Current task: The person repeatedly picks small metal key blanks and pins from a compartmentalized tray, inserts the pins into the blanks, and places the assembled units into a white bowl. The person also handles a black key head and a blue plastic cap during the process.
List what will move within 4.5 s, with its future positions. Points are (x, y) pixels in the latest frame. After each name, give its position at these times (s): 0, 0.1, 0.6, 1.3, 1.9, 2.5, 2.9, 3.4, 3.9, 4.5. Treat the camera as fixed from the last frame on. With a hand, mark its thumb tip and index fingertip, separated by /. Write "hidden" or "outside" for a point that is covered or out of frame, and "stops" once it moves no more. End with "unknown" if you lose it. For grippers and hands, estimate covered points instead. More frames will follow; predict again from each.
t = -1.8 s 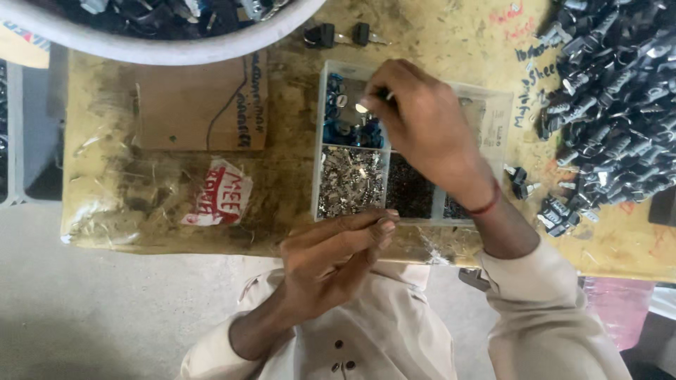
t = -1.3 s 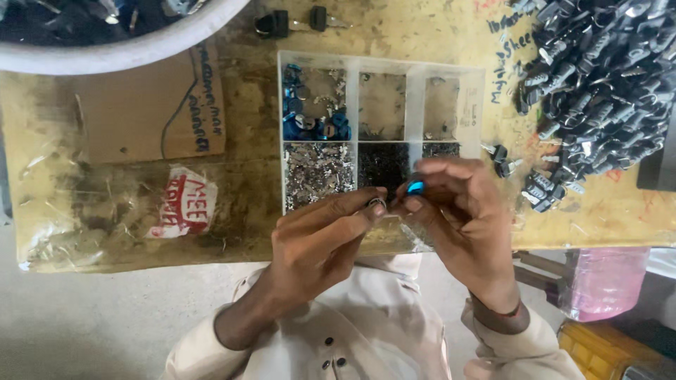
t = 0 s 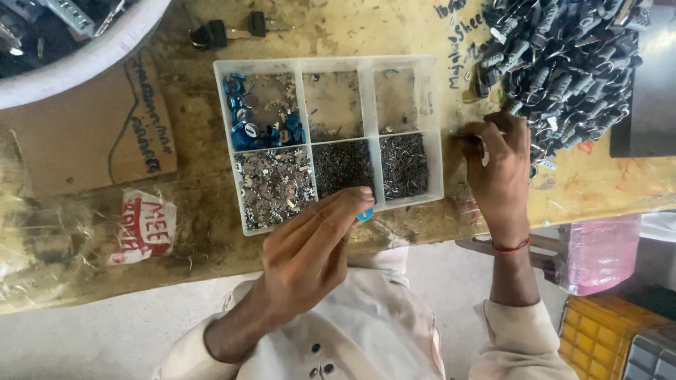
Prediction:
small silver metal plate: hidden hidden hidden hidden hidden hidden hidden hidden (281, 190) (320, 211)
left hand: (344, 219)/(356, 194) (346, 209)/(360, 186) (334, 224)/(356, 188) (331, 236)/(345, 207) (310, 217)/(299, 190) (269, 212)/(272, 193) (283, 207)/(275, 202) (277, 206)/(278, 193) (282, 205)/(278, 184) (316, 219)/(313, 206)
right hand: (472, 141)/(474, 128) (481, 133)/(492, 121) (409, 200)/(402, 157) (372, 226)/(354, 173) (455, 87)/(449, 24) (351, 192)/(345, 171) (363, 180)/(358, 170) (374, 174)/(372, 170) (372, 175)/(372, 170) (383, 176)/(380, 174)

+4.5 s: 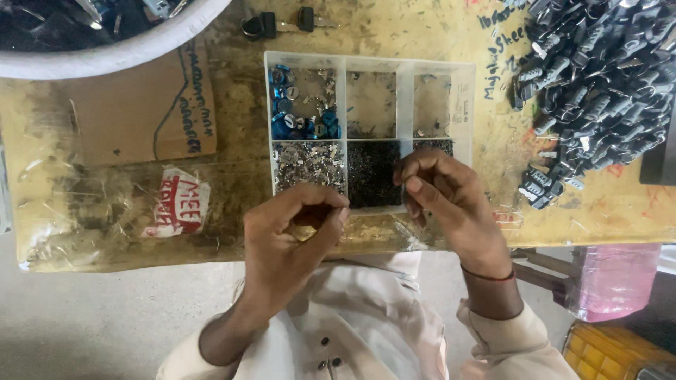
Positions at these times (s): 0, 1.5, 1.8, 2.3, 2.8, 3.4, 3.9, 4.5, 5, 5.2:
small silver metal plate: (346, 208) (383, 232) (387, 223) (398, 222) (401, 229) (383, 218) (380, 223) (378, 228) (365, 240) (369, 235)
grey lock cylinder: hidden hidden hidden hidden hidden hidden hidden (526, 115) (519, 130) (520, 114)
pair of black-headed keys: hidden hidden hidden hidden hidden hidden hidden (524, 106) (512, 119) (509, 143)
left hand: (341, 216)/(341, 203) (373, 236)/(374, 225) (378, 226)/(385, 216) (388, 226)/(391, 217) (389, 230)/(394, 220) (380, 230)/(383, 224) (378, 232)/(383, 223) (368, 230)/(370, 226) (357, 240)/(362, 235) (361, 236)/(368, 234)
right hand: (411, 181)/(408, 178) (396, 230)/(394, 192) (446, 180)/(447, 167) (418, 216)/(431, 214) (412, 227)/(416, 224) (394, 224)/(393, 213) (399, 227)/(391, 222) (515, 104)/(528, 99) (507, 126)/(520, 119) (522, 128)/(534, 115)

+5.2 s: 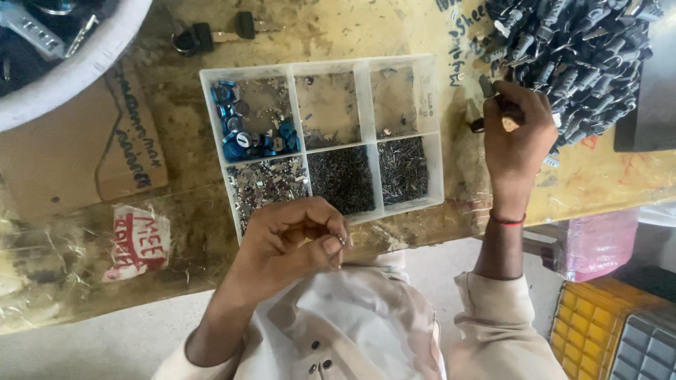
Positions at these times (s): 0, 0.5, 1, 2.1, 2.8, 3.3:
small silver metal plate: (342, 241) (348, 232) (350, 237) (354, 232) (358, 236) (355, 229)
grey lock cylinder: (489, 90) (507, 99) (532, 110) hidden (366, 222) (375, 218)
pair of black-headed keys: (481, 121) (446, 126) (517, 136) hidden (463, 143) (463, 143)
left hand: (335, 243)/(341, 240) (341, 236)/(350, 226) (342, 240)/(349, 233) (339, 236)/(349, 221) (345, 234)/(354, 226) (344, 232)/(352, 228)
right hand: (493, 104)/(503, 89) (464, 140)/(454, 118) (522, 122)/(518, 108) (453, 193)/(441, 172) (372, 229)/(369, 204) (386, 219)/(372, 201)

